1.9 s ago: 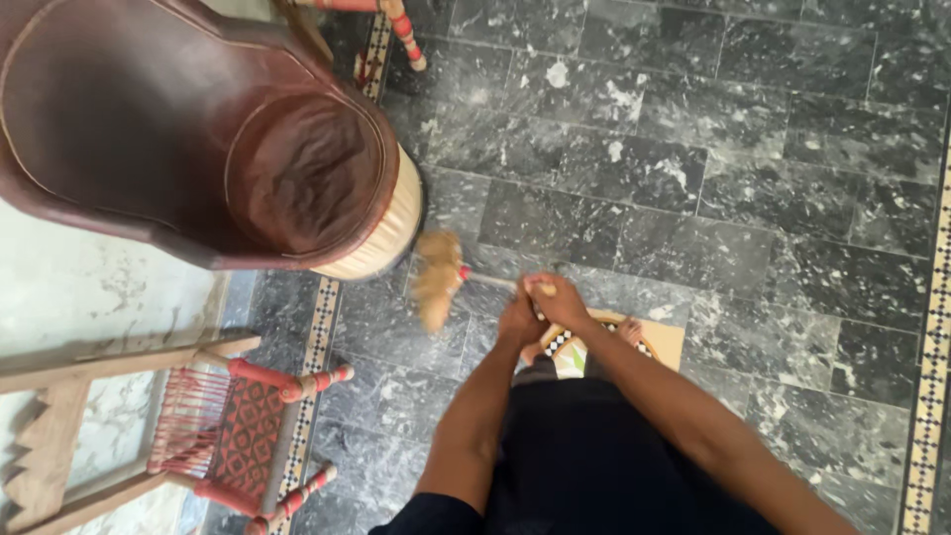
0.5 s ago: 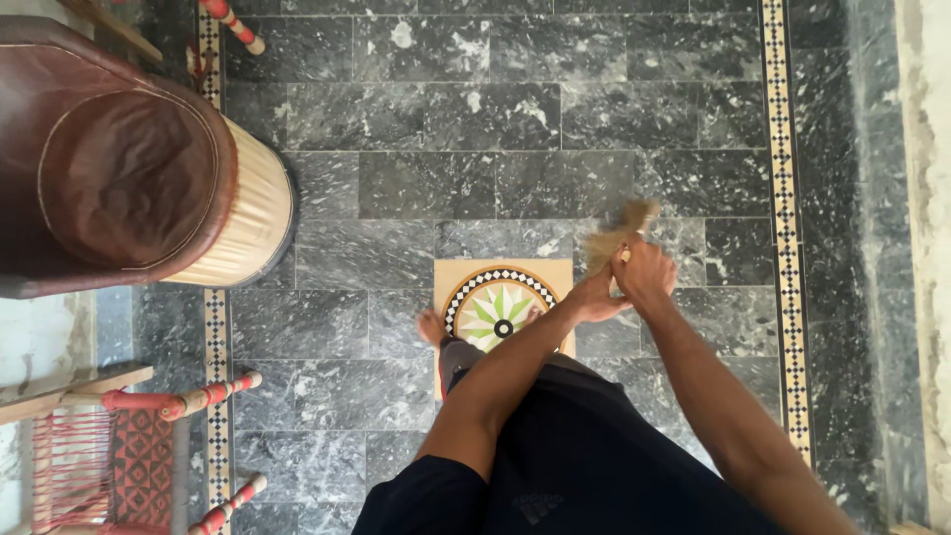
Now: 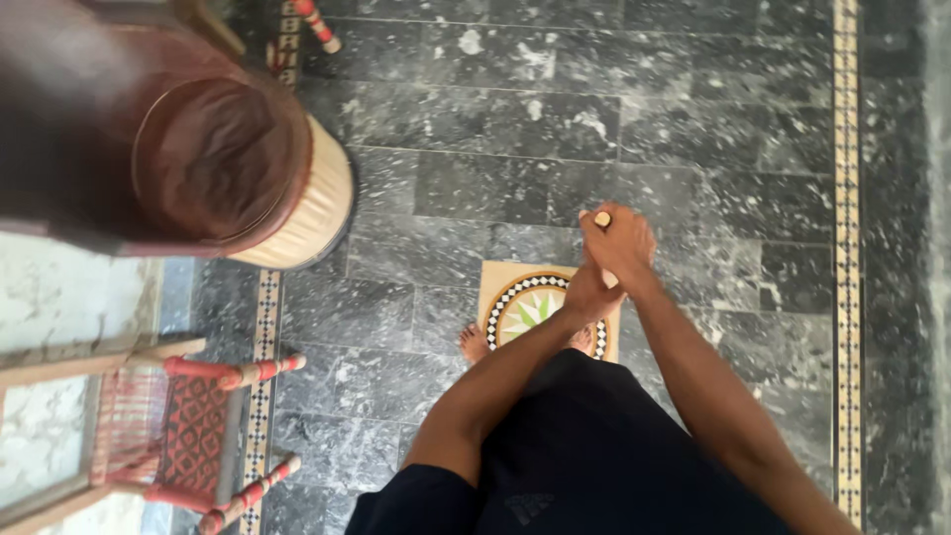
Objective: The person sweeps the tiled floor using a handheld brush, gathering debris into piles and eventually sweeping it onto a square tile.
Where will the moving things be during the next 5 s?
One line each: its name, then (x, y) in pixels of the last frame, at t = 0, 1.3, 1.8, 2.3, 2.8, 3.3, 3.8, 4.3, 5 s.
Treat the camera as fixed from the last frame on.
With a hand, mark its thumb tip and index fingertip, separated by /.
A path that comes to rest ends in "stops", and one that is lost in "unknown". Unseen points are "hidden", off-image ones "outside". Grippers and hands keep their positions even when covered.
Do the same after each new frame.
straw broom with long handle: (608, 276) (496, 264) (622, 255) (723, 251) (543, 241) (393, 281) (459, 283) (585, 269) (717, 316)
left hand: (633, 285)/(606, 242) (572, 318)/(553, 258) (665, 325)/(661, 271) (681, 313)/(682, 288) (560, 287)/(536, 247) (486, 312)/(447, 275) (536, 322)/(515, 281) (642, 349)/(618, 293) (669, 371)/(648, 342)
right hand: (584, 216)/(596, 224) (564, 267)/(566, 265) (660, 261)/(664, 263) (658, 255)/(665, 255) (529, 237)/(537, 235) (458, 271)/(456, 275) (500, 286)/(502, 284) (623, 292)/(624, 290) (650, 316)/(651, 308)

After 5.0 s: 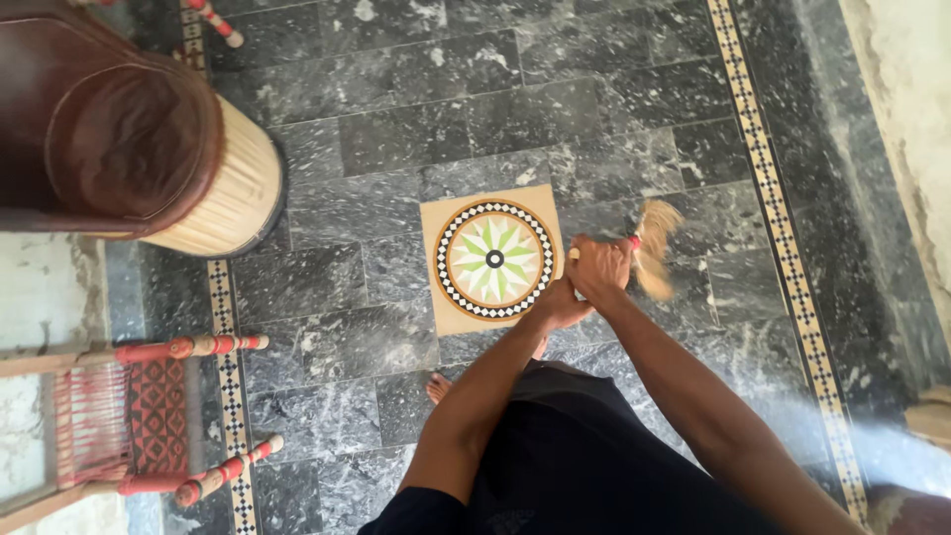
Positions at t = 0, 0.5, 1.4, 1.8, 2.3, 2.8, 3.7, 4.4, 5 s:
straw broom with long handle: (636, 242) (449, 257) (394, 311) (476, 277) (590, 267) (647, 277) (312, 338) (475, 324) (632, 294)
left hand: (601, 305)/(582, 282) (494, 293)/(473, 270) (462, 323)/(434, 289) (550, 319)/(522, 277) (643, 323)/(615, 276) (598, 299)/(567, 260) (421, 335)/(379, 310) (560, 340)/(522, 297) (660, 356)/(643, 328)
right hand: (572, 255)/(574, 248) (432, 259)/(438, 254) (427, 295)/(430, 289) (518, 280)/(520, 275) (615, 273)/(617, 270) (565, 263)/(576, 258) (389, 305)/(392, 304) (525, 303)/(530, 301) (639, 311)/(642, 308)

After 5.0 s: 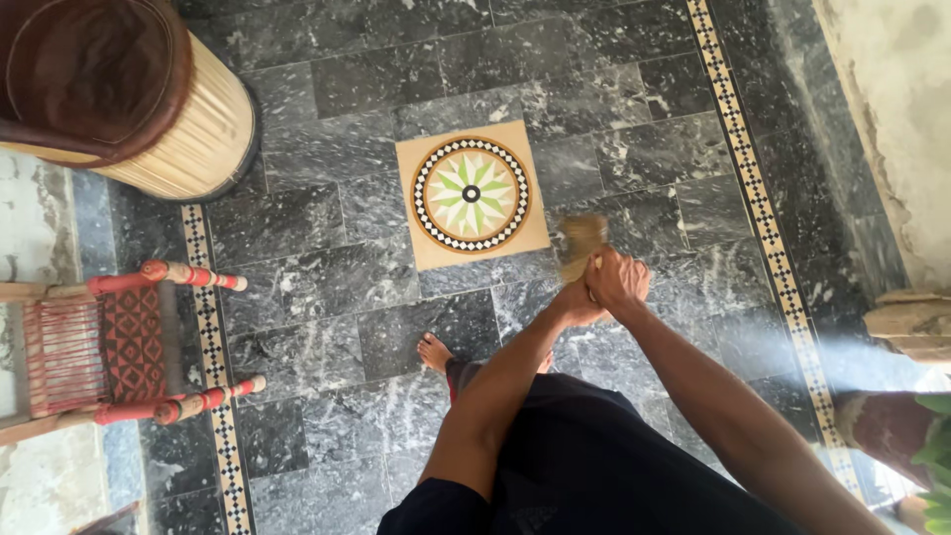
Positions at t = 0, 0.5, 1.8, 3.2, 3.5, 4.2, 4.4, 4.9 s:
straw broom with long handle: (587, 245) (554, 268) (374, 339) (546, 304) (408, 377) (346, 402) (390, 387) (527, 342)
left hand: (613, 306)/(599, 280) (533, 279)/(515, 268) (468, 352)/(443, 319) (585, 344)/(559, 326) (464, 349)/(426, 337) (436, 395)/(398, 374) (472, 386)/(433, 361) (599, 378)/(561, 333)
right hand: (592, 260)/(596, 258) (468, 264)/(487, 261) (443, 318)/(447, 313) (527, 303)/(539, 299) (414, 348)/(430, 344) (395, 386)/(400, 381) (432, 368)/(440, 363) (569, 348)/(574, 343)

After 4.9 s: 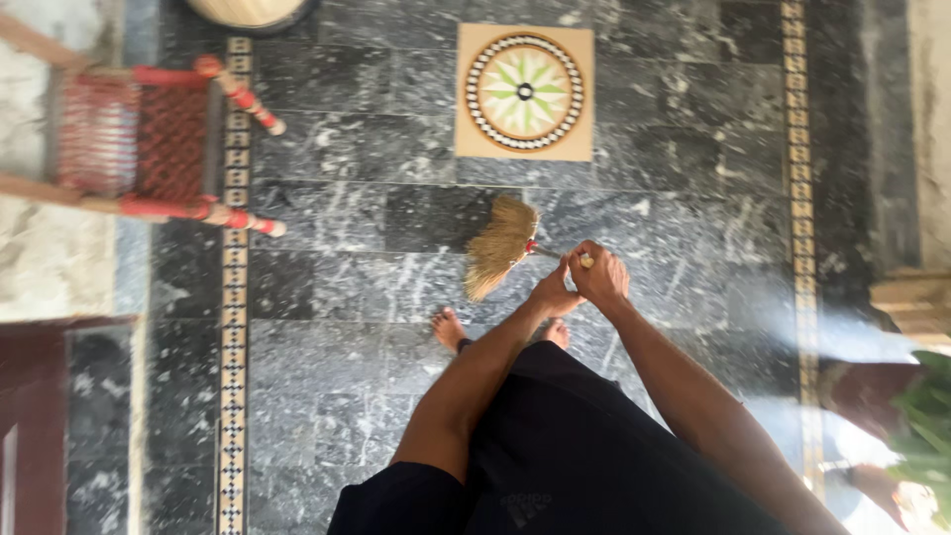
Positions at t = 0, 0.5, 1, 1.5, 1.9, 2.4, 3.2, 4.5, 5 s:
straw broom with long handle: (530, 247) (670, 250) (543, 246) (335, 284) (360, 289) (470, 277) (675, 280) (333, 341) (440, 358)
left hand: (591, 296)/(564, 250) (669, 318)/(654, 278) (588, 278)/(554, 253) (453, 270)/(391, 266) (451, 306)/(412, 278) (548, 311)/(524, 272) (667, 346)/(656, 301) (425, 334)/(407, 319) (517, 366)/(501, 339)
right hand: (572, 255)/(577, 253) (653, 269)/(660, 268) (523, 242)/(541, 251) (410, 248)/(415, 259) (418, 279)/(418, 276) (523, 275)/(528, 271) (656, 299)/(659, 291) (402, 330)/(405, 332) (499, 348)/(504, 352)

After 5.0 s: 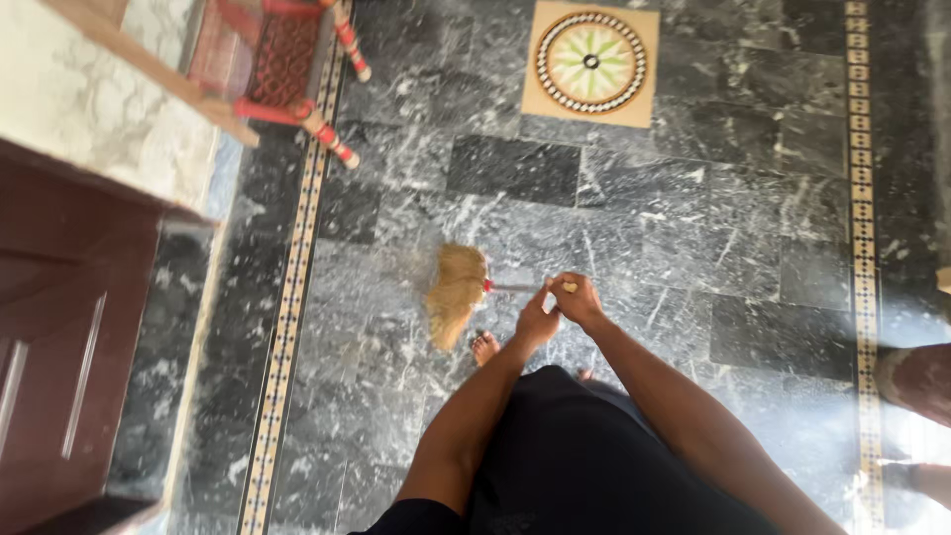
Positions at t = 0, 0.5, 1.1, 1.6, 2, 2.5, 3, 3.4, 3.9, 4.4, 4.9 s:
straw broom with long handle: (487, 285) (616, 302) (770, 374) (562, 330) (390, 322) (420, 322) (534, 344) (669, 384) (764, 461) (506, 418) (385, 371)
left hand: (562, 303)/(549, 278) (667, 342)/(657, 304) (719, 382)/(711, 363) (581, 345)/(563, 330) (467, 313)/(440, 297) (491, 348)/(465, 323) (598, 393)/(579, 348) (692, 435)/(684, 386) (720, 439)/(724, 415) (555, 393)/(544, 374) (446, 383)/(439, 369)
right hand: (547, 280)/(551, 287) (660, 310)/(663, 313) (710, 351)/(713, 347) (545, 332)/(559, 325) (447, 295)/(451, 305) (465, 324)/(472, 321) (583, 358)/(590, 360) (682, 396)/(688, 398) (677, 422)/(691, 424) (551, 398)/(559, 406) (445, 368)/(444, 362)

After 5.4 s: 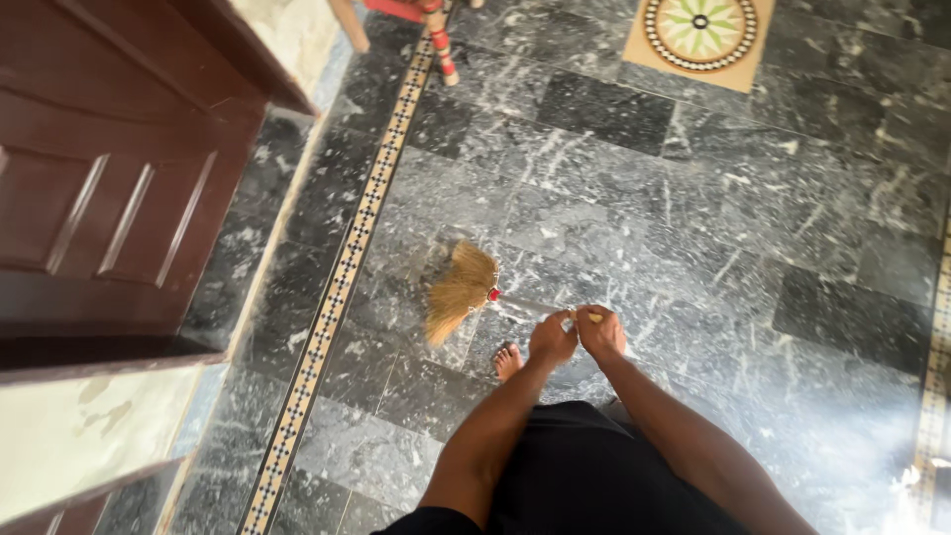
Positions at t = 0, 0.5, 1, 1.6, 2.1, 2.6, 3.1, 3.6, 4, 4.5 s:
straw broom with long handle: (493, 296) (582, 334) (707, 385) (716, 385) (504, 368) (425, 346) (545, 390) (667, 422) (719, 432) (648, 491)
left hand: (576, 324)/(569, 313) (667, 394)/(661, 363) (760, 445)/(772, 408) (721, 414)/(712, 394) (573, 365)/(566, 351) (508, 358)/(498, 336) (607, 405)/(601, 394) (708, 444)/(702, 417) (738, 458)/(732, 420) (624, 403)/(612, 391)
right hand: (580, 312)/(583, 311) (680, 366)/(676, 365) (784, 408)/(787, 416) (708, 387)/(723, 396) (563, 372)/(573, 360) (505, 360)/(510, 346) (600, 414)/(603, 401) (707, 449)/(712, 445) (725, 448)/(731, 434) (610, 409)/(622, 401)

